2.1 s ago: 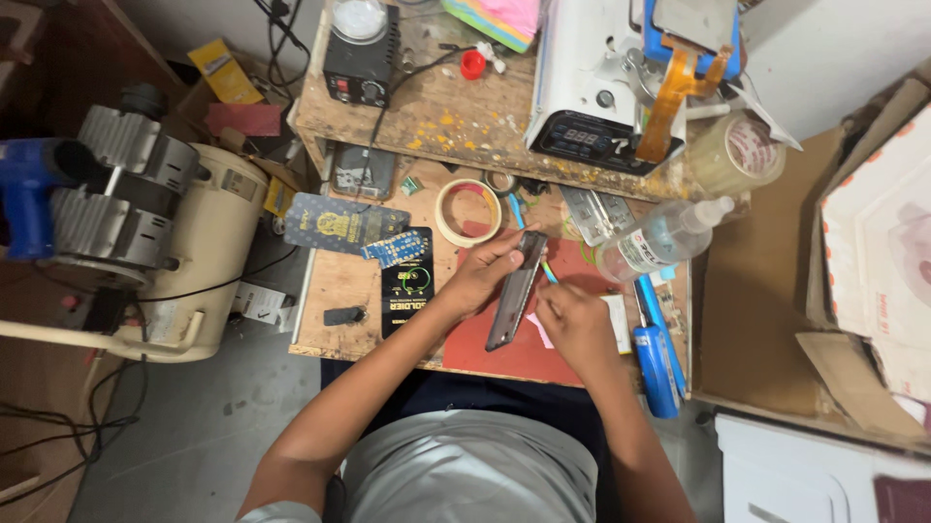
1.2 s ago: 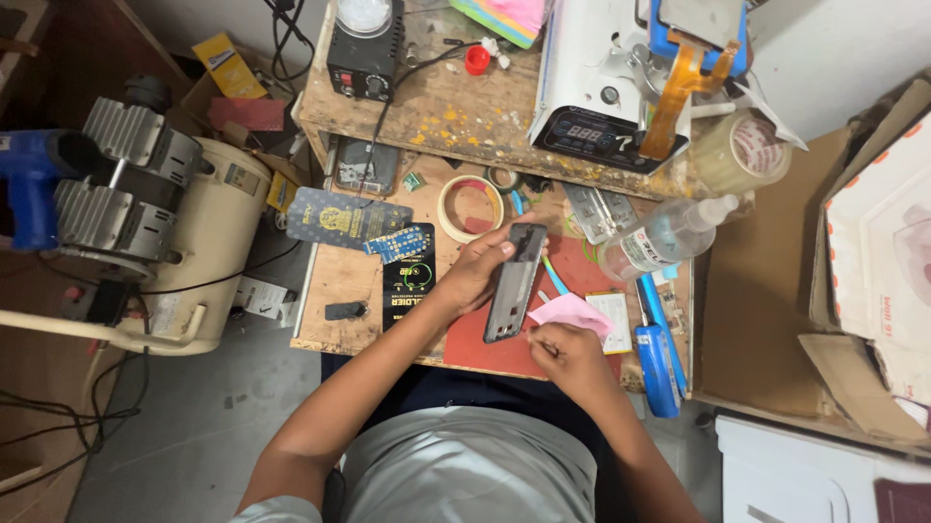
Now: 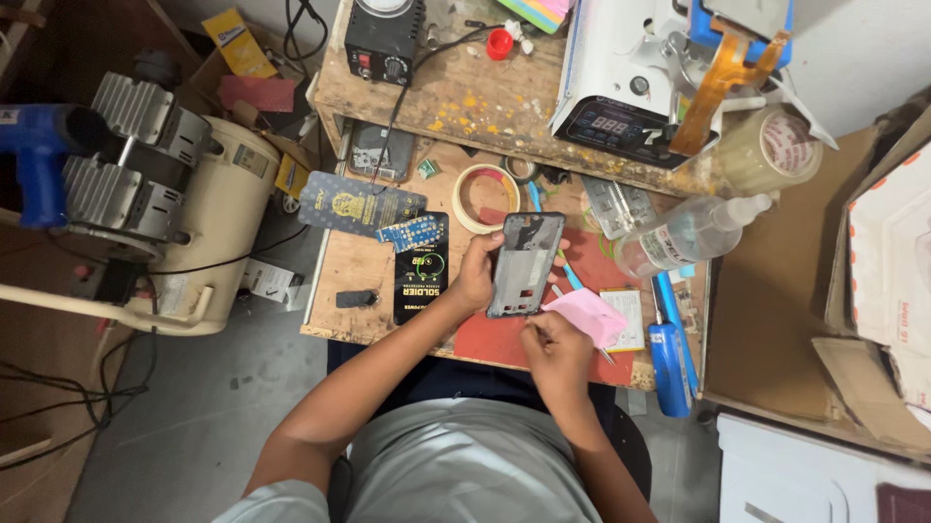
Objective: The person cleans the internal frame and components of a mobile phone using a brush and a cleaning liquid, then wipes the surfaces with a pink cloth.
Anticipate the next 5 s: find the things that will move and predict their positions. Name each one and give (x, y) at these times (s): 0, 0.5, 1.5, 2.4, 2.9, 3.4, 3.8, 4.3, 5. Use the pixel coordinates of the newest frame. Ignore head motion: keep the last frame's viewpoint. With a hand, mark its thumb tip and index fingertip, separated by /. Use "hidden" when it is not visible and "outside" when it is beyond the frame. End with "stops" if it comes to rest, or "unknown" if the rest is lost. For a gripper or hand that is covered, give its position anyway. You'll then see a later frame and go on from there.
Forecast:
left hand: (498, 233)/(551, 227) (498, 231)/(552, 226) (501, 224)/(548, 215) (513, 232)/(543, 237) (497, 227)/(535, 222) (504, 226)/(538, 203) (512, 223)/(535, 201) (517, 229)/(543, 211) (513, 227)/(545, 217)
right hand: (524, 322)/(525, 322) (502, 326)/(505, 323) (500, 293)/(506, 291) (544, 232)/(546, 237) (544, 234)/(545, 239) (550, 269)/(553, 266) (538, 290)/(544, 286) (538, 307)/(544, 306) (527, 329)/(532, 326)

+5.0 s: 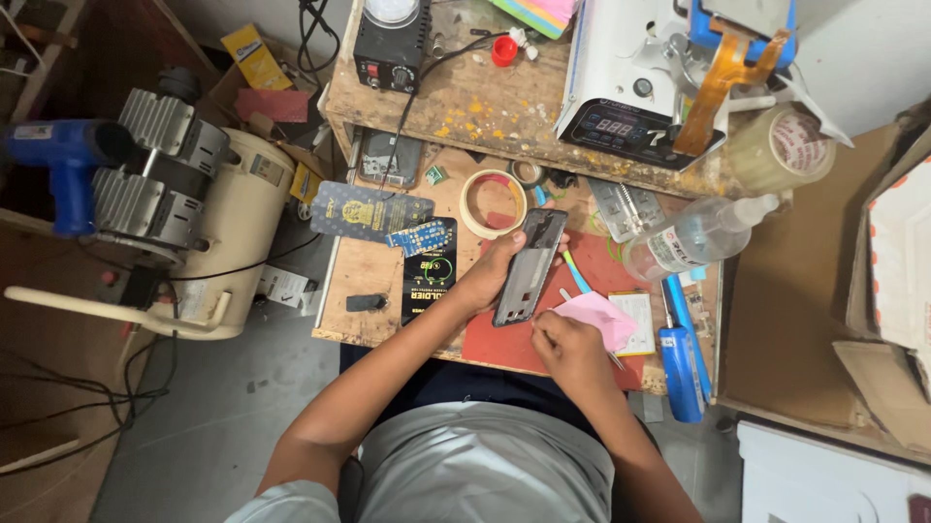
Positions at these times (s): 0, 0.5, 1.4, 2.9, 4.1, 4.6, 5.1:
grey phone frame: (529, 267) (551, 266) (518, 238) (511, 233) (540, 261) (536, 259) (524, 243)
blue and green toothbrush: (569, 261) (569, 261) (569, 261) (578, 235) (552, 317) (562, 271) (593, 247)
left hand: (521, 231)/(554, 221) (554, 258)/(580, 219) (485, 210)/(541, 206) (476, 208)/(544, 218) (516, 224)/(571, 254) (510, 223)/(563, 250) (491, 216)/(551, 226)
right hand: (536, 333)/(541, 329) (563, 313)/(563, 316) (594, 315)/(597, 308) (591, 266)/(597, 259) (589, 329)/(588, 321) (595, 303)/(591, 290) (604, 302)/(586, 298)

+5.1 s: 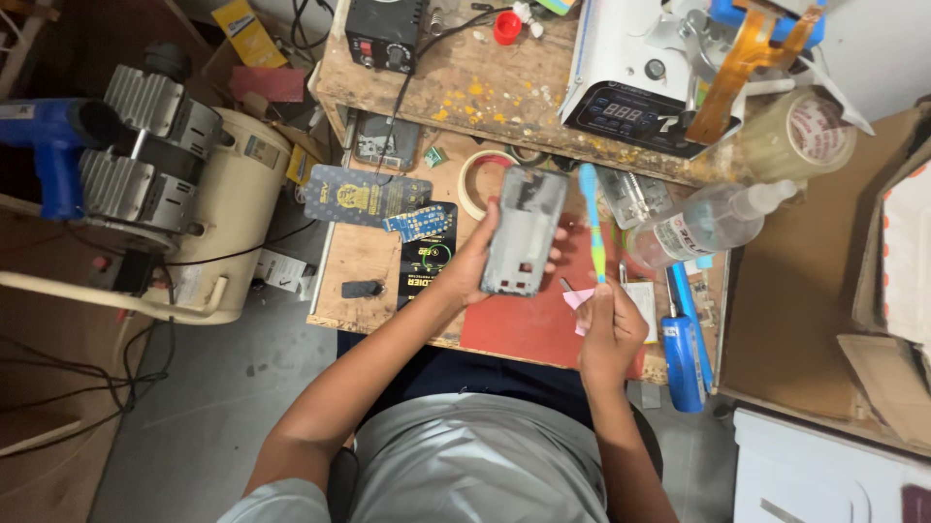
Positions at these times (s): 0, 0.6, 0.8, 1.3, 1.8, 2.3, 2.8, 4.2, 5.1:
grey phone frame: (524, 231) (519, 225) (516, 223) (527, 226) (523, 225) (522, 231) (521, 239) (551, 236) (554, 275)
blue and green toothbrush: (595, 237) (584, 250) (584, 297) (597, 307) (590, 304) (619, 277) (622, 255) stops
thin metal pry tool: hidden hidden hidden hidden hidden hidden hidden (656, 288) (637, 304)
left hand: (489, 202)/(552, 214) (485, 198)/(547, 204) (481, 201)/(540, 204) (497, 211)/(545, 214) (494, 207)/(545, 214) (489, 203)/(549, 212) (491, 210)/(546, 218) (562, 270)/(563, 219) (545, 322)/(526, 250)
right hand: (605, 294)/(587, 289) (610, 293)/(597, 291) (623, 316)/(618, 315) (639, 323)/(628, 328) (631, 320)/(623, 326) (642, 304)/(645, 300) (602, 314)/(618, 295) (677, 284)/(669, 283) (631, 294)/(630, 299)

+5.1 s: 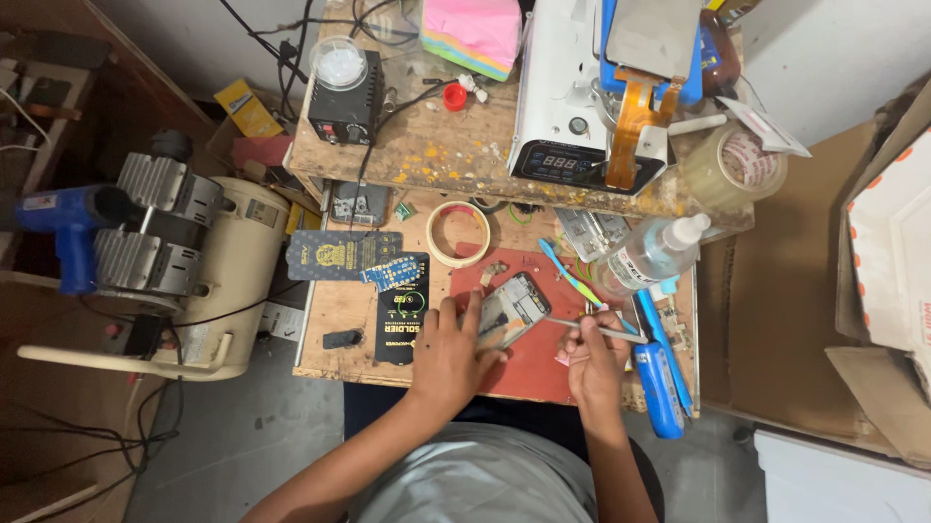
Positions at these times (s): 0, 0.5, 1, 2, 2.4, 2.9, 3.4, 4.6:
pink cloth: (567, 353) (567, 353) (567, 353) (567, 353) (567, 353) (567, 353) (567, 353) (586, 350)
thin metal pry tool: (596, 330) (570, 359) (558, 375) (549, 377) (547, 369) (560, 372) (579, 321) hidden
left hand: (501, 359)/(474, 290) (478, 348)/(463, 297) (479, 348)/(461, 299) (478, 349)/(459, 302) (478, 349)/(460, 302) (478, 350)/(461, 302) (478, 350)/(461, 304) (475, 342)/(463, 308)
right hand: (589, 321)/(590, 325) (538, 349)/(547, 343) (531, 355)/(542, 354) (526, 356)/(536, 354) (529, 355)/(538, 357) (534, 359)/(543, 361) (568, 307)/(575, 296) (573, 336)/(582, 328)

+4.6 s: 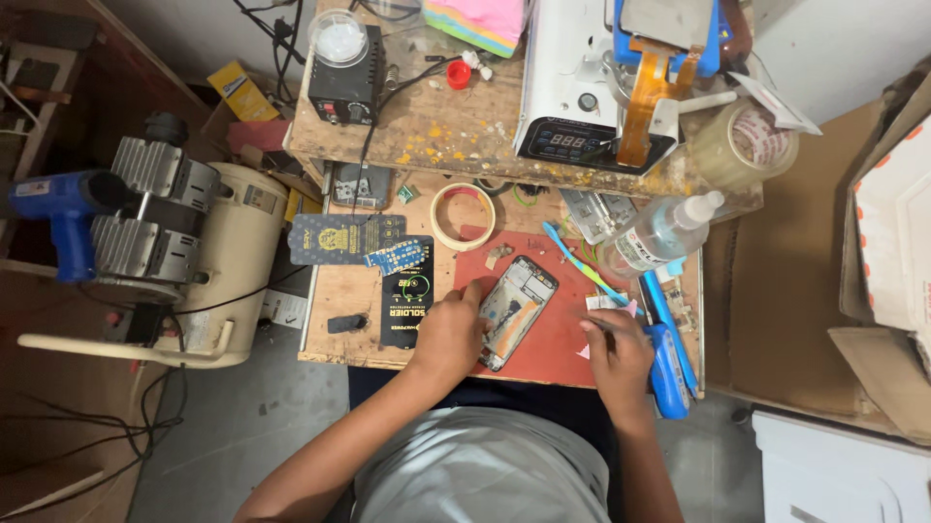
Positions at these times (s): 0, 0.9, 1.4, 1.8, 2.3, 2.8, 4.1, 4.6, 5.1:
grey phone frame: (515, 311) (509, 305) (513, 304) (523, 307) (519, 314) (488, 260) stops
pink cloth: (599, 334) (605, 348) (591, 321) (605, 317) (596, 308) stops
clear spray bottle: (656, 235) (656, 235) (656, 235) (656, 235) (654, 232) (570, 375) (646, 383) (673, 374) (676, 331)
left hand: (487, 325)/(476, 291) (466, 316)/(469, 302) (514, 348)/(483, 285) (511, 363)/(495, 306) (493, 336)/(495, 326) (481, 316)/(487, 245) (442, 268)/(503, 271) stops
right hand: (586, 321)/(595, 313) (605, 346)/(615, 333) (601, 331)/(596, 316) (603, 331)/(610, 310) (622, 222)/(722, 184) (537, 353)/(558, 284) (627, 365)/(663, 295) (656, 357)/(703, 279) (673, 314)/(716, 275)

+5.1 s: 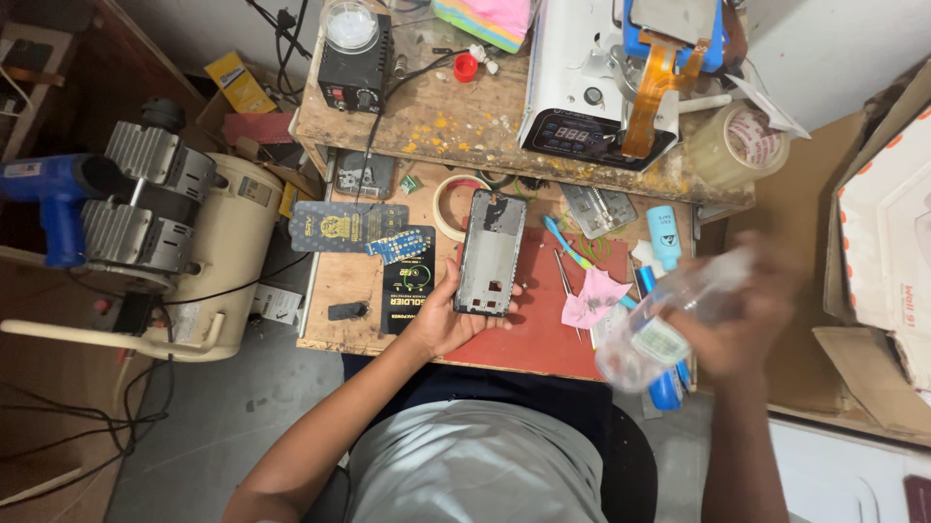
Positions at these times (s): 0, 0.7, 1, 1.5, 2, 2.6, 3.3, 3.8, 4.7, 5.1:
grey phone frame: (489, 253) (492, 253) (493, 254) (496, 253) (493, 253) (492, 253) (500, 256) (503, 275) (502, 270) (501, 257)
pink cloth: (594, 298) (594, 298) (594, 298) (594, 298) (594, 298) (594, 298) (470, 297) (500, 243) (528, 233) (464, 283)
clear spray bottle: (672, 323) (685, 209) (710, 223) (716, 236) (696, 217) stops
left hand: (447, 257)/(508, 263) (449, 258)/(509, 263) (450, 255)/(509, 260) (454, 254)/(511, 262) (453, 254)/(511, 258) (452, 254)/(507, 259) (468, 259)/(487, 272) (468, 266)/(510, 287) (474, 266)/(512, 287) (451, 260)/(486, 255)
right hand: (670, 306)/(712, 266) (644, 236)/(775, 214) (578, 317)/(618, 287) (732, 206)/(789, 208) (659, 222)/(764, 197) (611, 290)/(632, 257) (483, 318)/(475, 285) (503, 276)/(508, 230) (529, 259)/(542, 219) (476, 319)/(459, 274)

